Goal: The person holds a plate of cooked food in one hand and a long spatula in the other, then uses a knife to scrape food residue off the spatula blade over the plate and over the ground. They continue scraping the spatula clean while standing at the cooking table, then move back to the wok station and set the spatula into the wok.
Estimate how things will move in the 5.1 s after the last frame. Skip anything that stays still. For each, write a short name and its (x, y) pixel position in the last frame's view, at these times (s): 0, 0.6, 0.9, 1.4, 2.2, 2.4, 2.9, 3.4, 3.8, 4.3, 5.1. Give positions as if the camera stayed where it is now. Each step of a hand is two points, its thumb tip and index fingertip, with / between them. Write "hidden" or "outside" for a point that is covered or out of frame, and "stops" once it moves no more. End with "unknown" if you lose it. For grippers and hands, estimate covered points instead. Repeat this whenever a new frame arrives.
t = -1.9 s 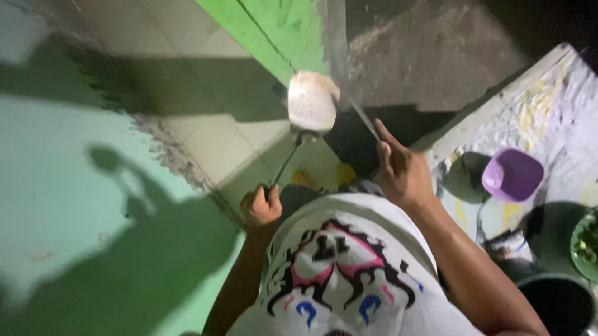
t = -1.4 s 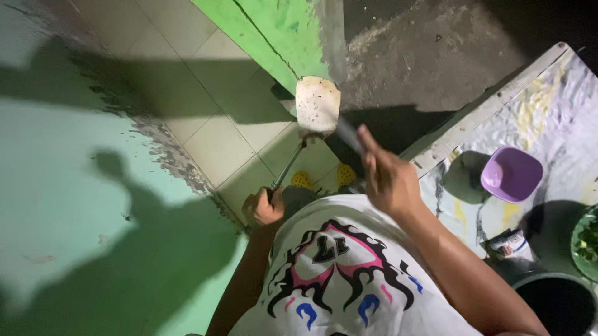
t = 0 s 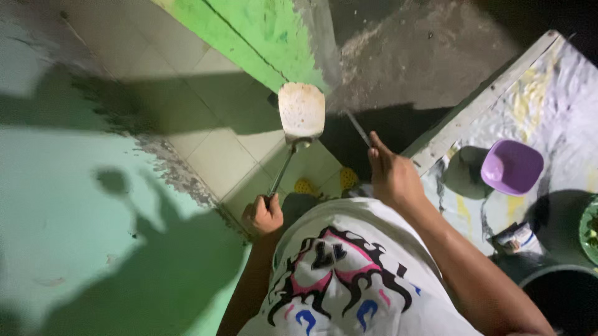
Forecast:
long metal spatula with black handle: (302, 116) (304, 115) (308, 113) (311, 112) (324, 121) (324, 118) (328, 116) (331, 128) stops
kitchen knife with pink handle: (361, 132) (332, 127) (348, 128) (335, 114) (351, 115) (358, 111) (334, 136) (348, 119) (361, 106) (333, 146) (336, 148)
left hand: (278, 191)/(269, 206) (276, 192)/(268, 205) (279, 190)/(273, 202) (282, 191)/(277, 190) (282, 197)/(279, 200) (281, 195)/(278, 202) (281, 193)/(279, 193) (285, 196)/(280, 203) (283, 199)/(280, 205) stops
right hand: (373, 149)/(374, 129) (360, 159)/(358, 126) (362, 159)/(362, 126) (352, 158)/(353, 122) (371, 152)/(365, 118) (374, 152)/(367, 116) (370, 160)/(359, 126) (372, 157)/(365, 124) (382, 149)/(377, 116) (367, 168)/(358, 136) (379, 168)/(362, 137)

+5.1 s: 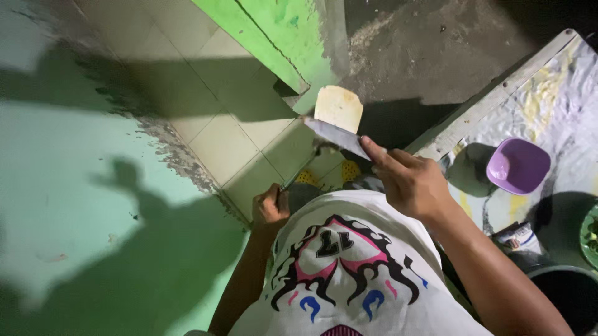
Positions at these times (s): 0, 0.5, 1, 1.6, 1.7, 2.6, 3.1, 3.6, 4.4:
long metal spatula with black handle: (336, 115) (336, 127) (313, 109) (352, 91) (361, 71) (370, 69) (362, 96) (365, 84) (352, 94)
kitchen knife with pink handle: (342, 139) (374, 103) (348, 127) (429, 89) (436, 76) (464, 43) (390, 90) (412, 60) (413, 79)
left hand: (284, 190)/(279, 197) (283, 191)/(278, 197) (281, 188)/(277, 193) (308, 168)/(305, 177) (315, 159)/(319, 163) (321, 146)/(311, 159) (321, 153)/(311, 161) (317, 155)/(307, 165) (311, 165)/(301, 173)
right hand: (384, 161)/(369, 129) (391, 151)/(386, 116) (374, 164)/(367, 128) (425, 126)/(430, 97) (442, 129)/(448, 97) (470, 78)/(517, 28) (432, 106)/(462, 56) (439, 85)/(467, 34) (431, 104)/(467, 55)

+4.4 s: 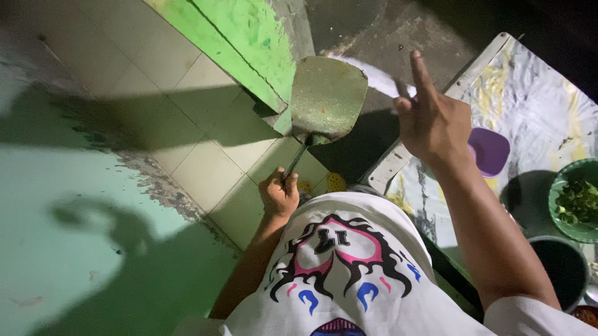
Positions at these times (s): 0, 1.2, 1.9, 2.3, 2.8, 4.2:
long metal spatula with black handle: (327, 103) (313, 131) (304, 124) (316, 135) (301, 123) (267, 65)
kitchen knife with pink handle: (378, 80) (343, 112) (349, 114) (341, 118) (386, 75) (377, 93)
left hand: (296, 172)/(287, 183) (278, 186)/(272, 196) (276, 187)/(269, 199) (281, 193)/(271, 202) (273, 193)/(273, 202) (266, 170)/(276, 186)
right hand: (398, 100)/(420, 55) (368, 126)/(389, 75) (378, 132)/(399, 82) (369, 130)/(388, 79) (402, 93)/(423, 52) (393, 117)/(405, 91)

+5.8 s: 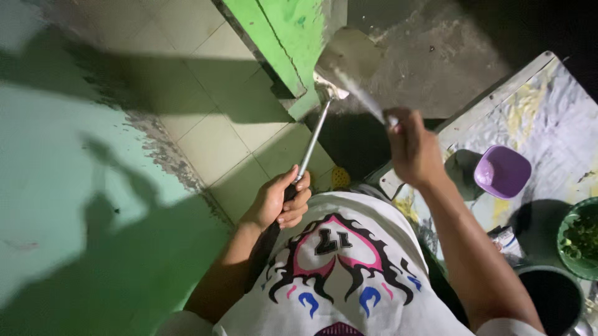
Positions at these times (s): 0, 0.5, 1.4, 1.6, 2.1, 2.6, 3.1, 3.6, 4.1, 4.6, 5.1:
long metal spatula with black handle: (346, 65) (360, 58) (395, 62) (395, 61) (357, 81) (363, 72) (348, 82) (345, 71) (386, 77) (408, 87) (392, 88)
kitchen knife with pink handle: (365, 98) (373, 111) (446, 65) (391, 88) (346, 104) (368, 101) (382, 98) (381, 99) (393, 100) (404, 112) (391, 112)
left hand: (291, 164)/(297, 191) (298, 157)/(303, 185) (314, 159)/(327, 178) (300, 156)/(317, 175) (281, 158)/(292, 173) (298, 140)/(306, 156) (310, 127)/(313, 142) (324, 110)/(320, 125) (349, 114)/(350, 134) (372, 116)/(365, 138) (349, 121)/(351, 139)
right hand: (397, 127)/(394, 112) (397, 129)/(396, 114) (450, 117)/(466, 99) (405, 134)/(422, 112) (357, 139)/(371, 121) (374, 138)/(387, 123) (383, 134)/(396, 120) (386, 130)/(395, 118) (397, 131)/(406, 121) (405, 141)/(414, 134) (394, 144)/(402, 135)

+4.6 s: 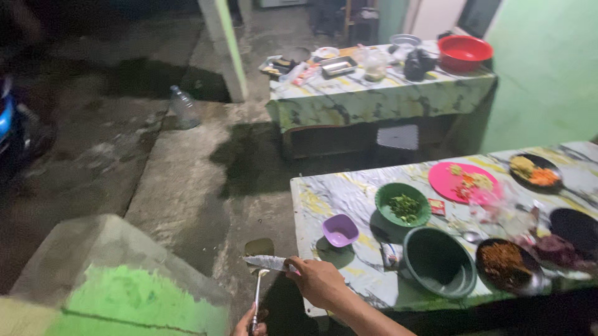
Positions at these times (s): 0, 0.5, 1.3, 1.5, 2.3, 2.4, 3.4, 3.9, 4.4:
long metal spatula with black handle: (260, 251) (252, 261) (203, 314) (204, 323) outside (213, 333) (223, 312) (251, 288) (286, 268)
kitchen knife with pink handle: (270, 263) (265, 272) (216, 317) (218, 324) outside outside (237, 327) (253, 310) (291, 291)
left hand: (261, 287)/(274, 304) (251, 309)/(267, 318) outside outside outside outside outside outside (269, 327)/outside
right hand: (290, 275)/(290, 266) (288, 284)/(286, 274) (243, 322)/(239, 307) (243, 330)/(241, 315) outside outside/(253, 335) outside/(258, 327) (274, 326)/(273, 313) (313, 309)/(308, 298)

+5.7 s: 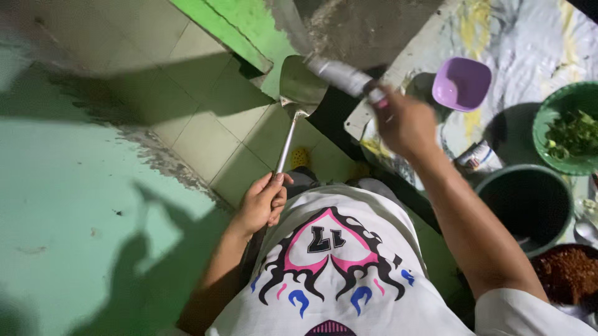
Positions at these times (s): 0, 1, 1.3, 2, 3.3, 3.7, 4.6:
long metal spatula with black handle: (303, 86) (271, 49) (272, 47) (279, 61) (278, 48) (298, 61) (294, 35)
kitchen knife with pink handle: (348, 78) (299, 92) (290, 90) (314, 45) (339, 39) (312, 61) (350, 31)
left hand: (279, 176)/(291, 186) (263, 156)/(269, 164) (264, 156)/(271, 164) (264, 160)/(272, 168) (228, 120)/(223, 119) (245, 124)/(238, 122) (247, 120)/(238, 116)
right hand: (375, 106)/(376, 88) (321, 107)/(315, 100) (316, 108)/(312, 94) (341, 80)/(347, 50) (359, 64)/(364, 41) (345, 77)/(349, 48) (368, 74)/(383, 32)

